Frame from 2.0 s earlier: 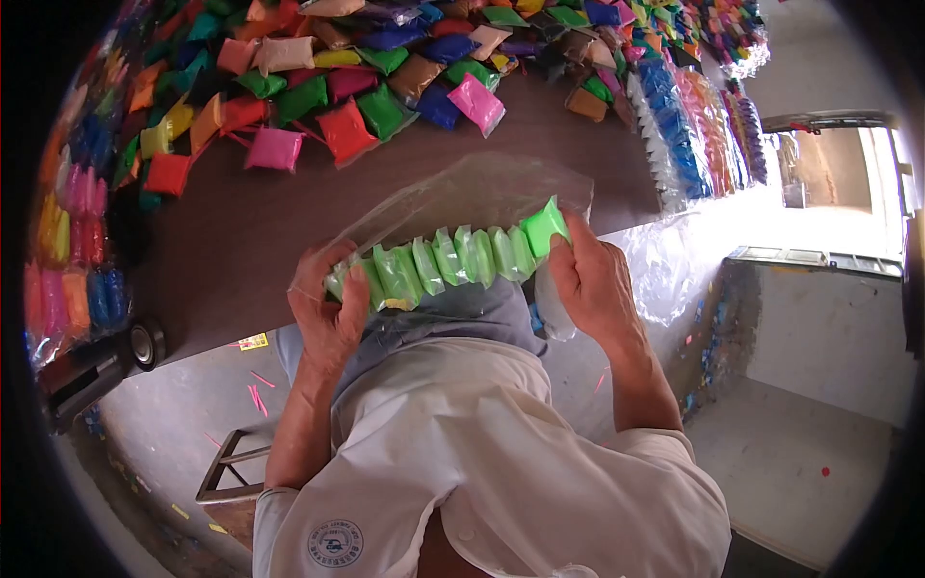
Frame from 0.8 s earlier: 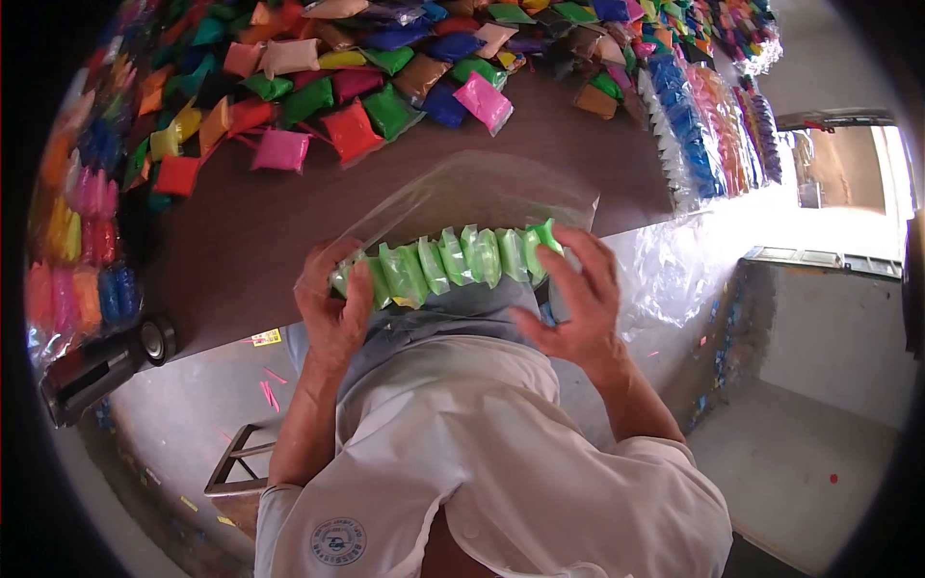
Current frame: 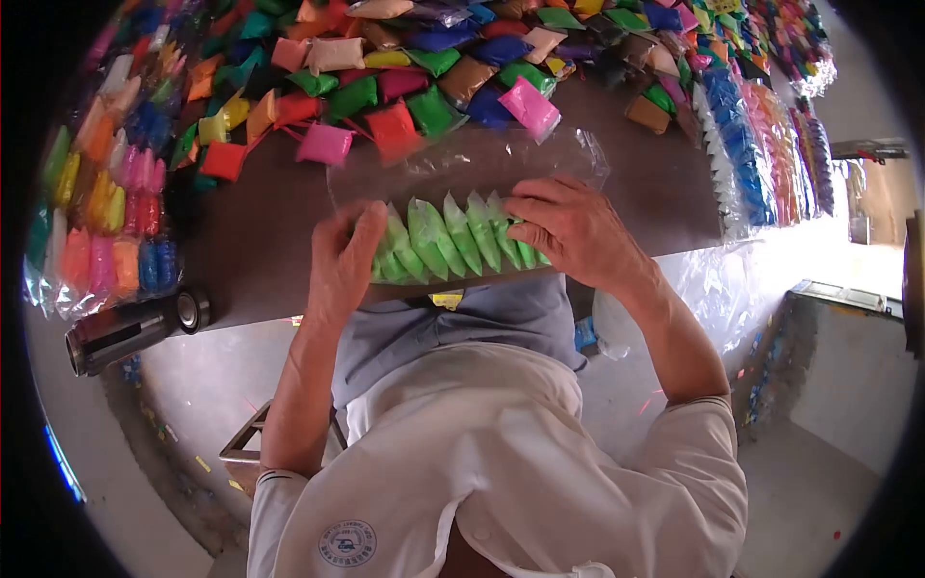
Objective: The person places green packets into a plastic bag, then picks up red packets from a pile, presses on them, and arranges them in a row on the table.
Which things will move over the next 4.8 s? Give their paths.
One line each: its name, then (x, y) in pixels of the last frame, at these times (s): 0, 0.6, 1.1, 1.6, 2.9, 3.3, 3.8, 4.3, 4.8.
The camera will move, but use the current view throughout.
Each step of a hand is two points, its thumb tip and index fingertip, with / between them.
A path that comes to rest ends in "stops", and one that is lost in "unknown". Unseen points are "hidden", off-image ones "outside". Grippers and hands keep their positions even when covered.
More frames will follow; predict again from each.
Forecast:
clear plastic bag of green packets: (460, 234) (448, 221) (473, 219) (469, 225) (498, 230) (492, 230) (466, 236) (469, 245) (478, 238)
left hand: (379, 206)/(388, 225) (359, 190)/(361, 190) (450, 188)/(432, 198) (445, 184)/(420, 205) (462, 200)/(450, 195) (456, 198)/(446, 196) (418, 180)/(414, 203) (432, 204)/(423, 206) (436, 209)/(426, 208)
right hand: (510, 238)/(515, 212) (506, 204)/(501, 183) (487, 229)/(489, 175) (469, 239)/(468, 202) (547, 245)/(552, 194) (536, 247)/(538, 193) (448, 253)/(432, 196) (445, 228)/(437, 202) (522, 234)/(525, 178)

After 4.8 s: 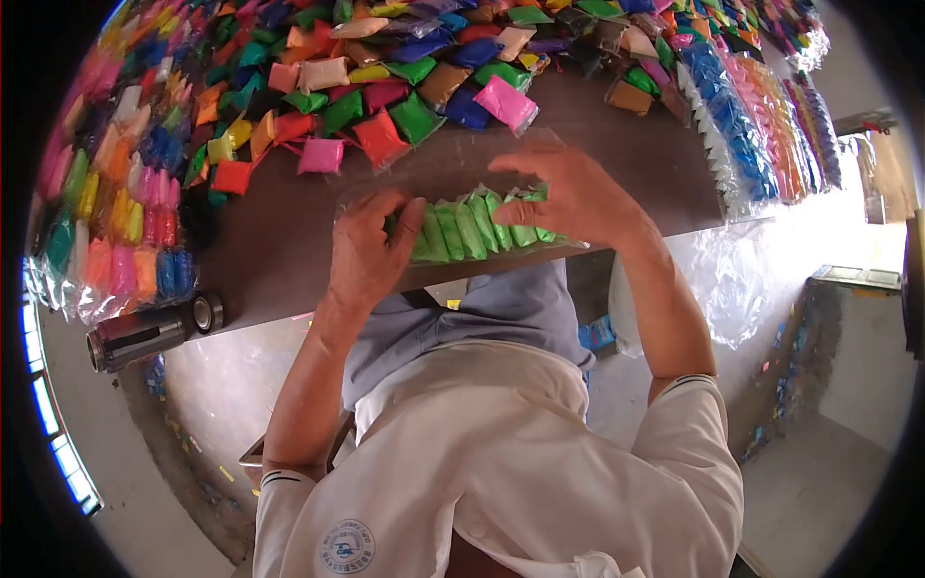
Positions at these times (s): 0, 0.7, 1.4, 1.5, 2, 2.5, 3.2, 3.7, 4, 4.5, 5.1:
clear plastic bag of green packets: (457, 228) (458, 226) (459, 230) (461, 230) (459, 230) (453, 232) (452, 237) (429, 231) (440, 228) (438, 228) (451, 231)
left hand: (415, 204)/(408, 204) (424, 212)/(406, 215) (447, 229)/(428, 219) (444, 225)/(426, 217) (441, 219)/(425, 217) (441, 217)/(423, 221) (434, 219)/(421, 219) (311, 192)/(324, 209) (278, 205)/(311, 228) (336, 203)/(342, 225) (344, 249)/(344, 253)
right hand: (496, 220)/(499, 168) (481, 238)/(480, 198) (476, 216)/(475, 202) (479, 210)/(479, 199) (496, 165)/(498, 154) (442, 167)/(448, 158) (464, 207)/(458, 192) (463, 212)/(456, 197) (462, 215)/(457, 203) (467, 215)/(459, 206) (488, 226)/(478, 217)

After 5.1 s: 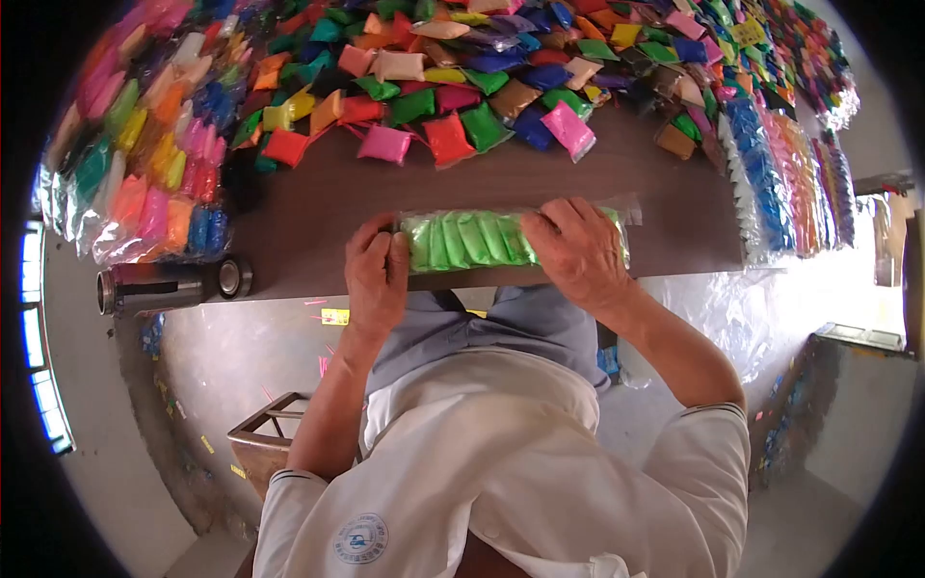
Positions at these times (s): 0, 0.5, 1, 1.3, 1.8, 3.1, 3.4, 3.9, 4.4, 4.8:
clear plastic bag of green packets: (509, 238) (515, 240) (513, 243) (512, 245) (519, 241) (517, 242) (523, 229) (630, 201) (836, 209) (849, 223)
left hand: (399, 238)/(397, 242) (397, 238)/(395, 241) (398, 238)/(395, 245) (402, 236)/(398, 241) (400, 239)/(397, 244) (362, 228)/(378, 227) (375, 228)/(380, 229) (436, 229)/(436, 237) (555, 237)/(547, 245) (554, 237)/(546, 245)
right hand: (544, 238)/(538, 229) (640, 206)/(644, 202) (635, 208)/(628, 217) (619, 219)/(629, 222) (563, 262)/(579, 224) (505, 273)/(517, 231) (512, 257)/(521, 228) (659, 189)/(660, 189) (859, 207)/(849, 210) (863, 214)/(858, 219)

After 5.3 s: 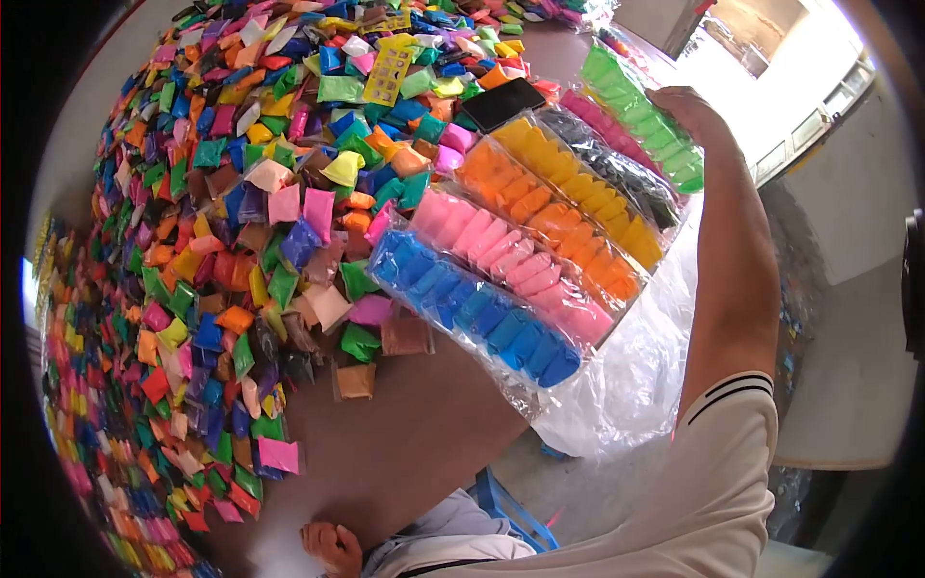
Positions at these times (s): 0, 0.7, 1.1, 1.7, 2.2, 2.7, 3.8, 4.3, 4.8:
left hand: (337, 521)/(339, 539) (342, 520)/(342, 542) (343, 522)/(341, 544) (339, 528)/(338, 541) (341, 530)/(337, 543) (342, 536)/(338, 546) (340, 539)/(336, 546) stops
right hand: (644, 91)/(651, 97) (663, 114)/(673, 105) (676, 156)/(680, 134) (537, 435)/(547, 448) (399, 459)/(428, 472) (397, 455)/(424, 471) unknown

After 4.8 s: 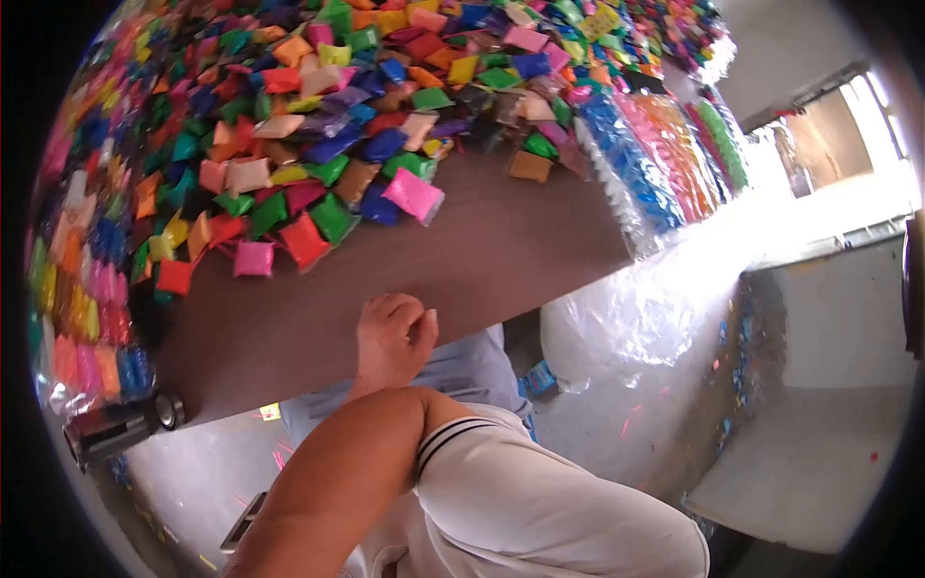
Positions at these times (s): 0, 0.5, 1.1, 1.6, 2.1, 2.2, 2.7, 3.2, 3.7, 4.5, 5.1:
red packet: (303, 240) (303, 240) (299, 242) (303, 287) (301, 327) (302, 326) (303, 328) (304, 331) (306, 332) (304, 330) (215, 318)
left hand: (427, 313)/(420, 319) (430, 315)/(424, 318) (339, 361)/(336, 360) (261, 330)/(282, 323) (292, 341)/(299, 332) (296, 342)/(302, 333) (305, 348)/(302, 337) (307, 352)/(301, 343) (311, 353)/(305, 341) (306, 352)/(305, 349) (312, 354)/(310, 358)

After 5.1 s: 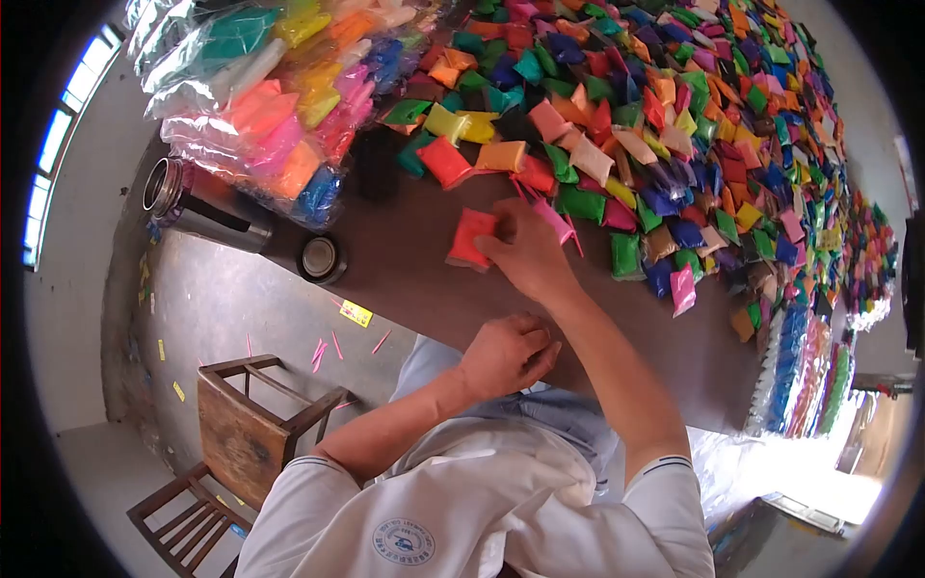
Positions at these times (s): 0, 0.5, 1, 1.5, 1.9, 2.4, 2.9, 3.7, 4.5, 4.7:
red packet: (471, 238) (437, 224) stops
red packet: (444, 162) (444, 162) (440, 159) (529, 226) (576, 322) (562, 324) (564, 325) (564, 320) (506, 260) (487, 244)
left hand: (552, 348)/(546, 349) (549, 352)/(550, 344) (547, 352)/(546, 346) (541, 327)/(533, 336) (553, 330)/(554, 331) (548, 333)/(544, 338) (553, 337)/(544, 339) (555, 331)/(554, 340) (547, 353)/(550, 345) (546, 356)/(558, 343)
right hand: (481, 242)/(495, 213) (443, 223)/(455, 204) (442, 166)/(453, 148) (522, 227)/(530, 214) (584, 328)/(575, 316) (572, 326)/(563, 320) (576, 320)/(565, 311) (567, 327)/(557, 317) (514, 267)/(526, 234) (490, 250)/(504, 215)

